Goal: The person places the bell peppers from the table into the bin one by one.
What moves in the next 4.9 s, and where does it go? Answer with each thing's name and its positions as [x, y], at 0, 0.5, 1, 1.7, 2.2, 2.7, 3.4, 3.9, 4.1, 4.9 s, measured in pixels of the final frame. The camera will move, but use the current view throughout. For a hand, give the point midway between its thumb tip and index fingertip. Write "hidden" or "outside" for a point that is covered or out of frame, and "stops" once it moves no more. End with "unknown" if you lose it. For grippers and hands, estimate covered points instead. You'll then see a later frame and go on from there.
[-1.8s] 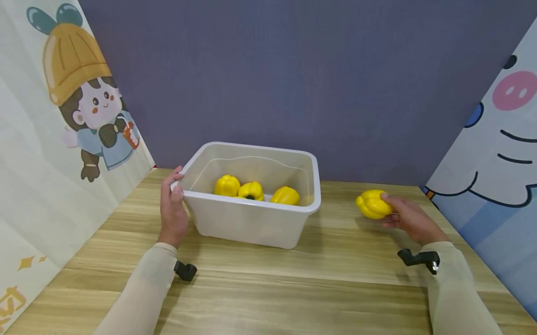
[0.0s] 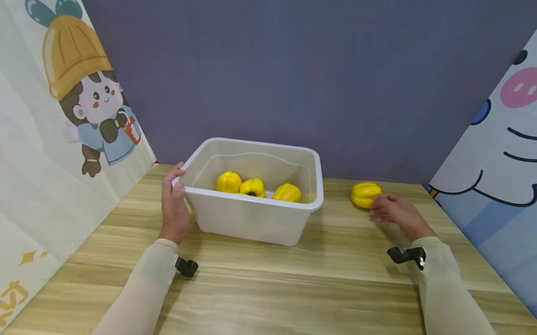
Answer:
yellow bell pepper: [366, 195] [366, 195] [362, 187] [361, 184] [365, 178] [363, 173] [366, 173] [369, 172] [369, 170] [361, 135]
right hand: [378, 200] [384, 191] [377, 185] [371, 189] [376, 186] [372, 183] [375, 186] [376, 183] [374, 181] [363, 160]

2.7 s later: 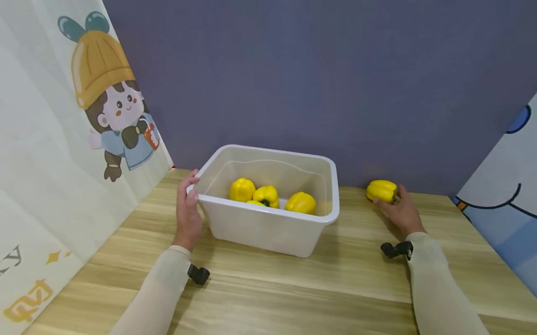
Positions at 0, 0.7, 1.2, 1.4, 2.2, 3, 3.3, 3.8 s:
yellow bell pepper: [382, 192] [386, 192] [389, 192] [388, 190] [377, 168] [334, 156] [327, 157] [311, 162]
right hand: [392, 194] [395, 197] [396, 194] [394, 192] [383, 171] [345, 156] [338, 155] [321, 160]

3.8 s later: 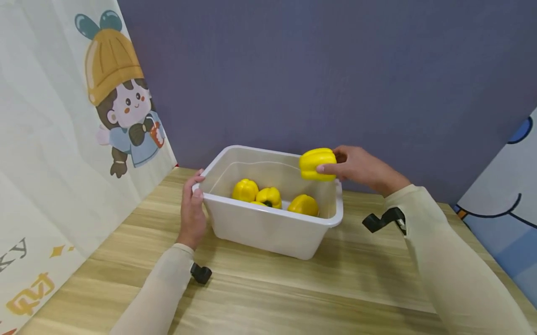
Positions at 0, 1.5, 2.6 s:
yellow bell pepper: [318, 165] [288, 194] [287, 202]
right hand: [325, 164] [287, 192] [291, 179]

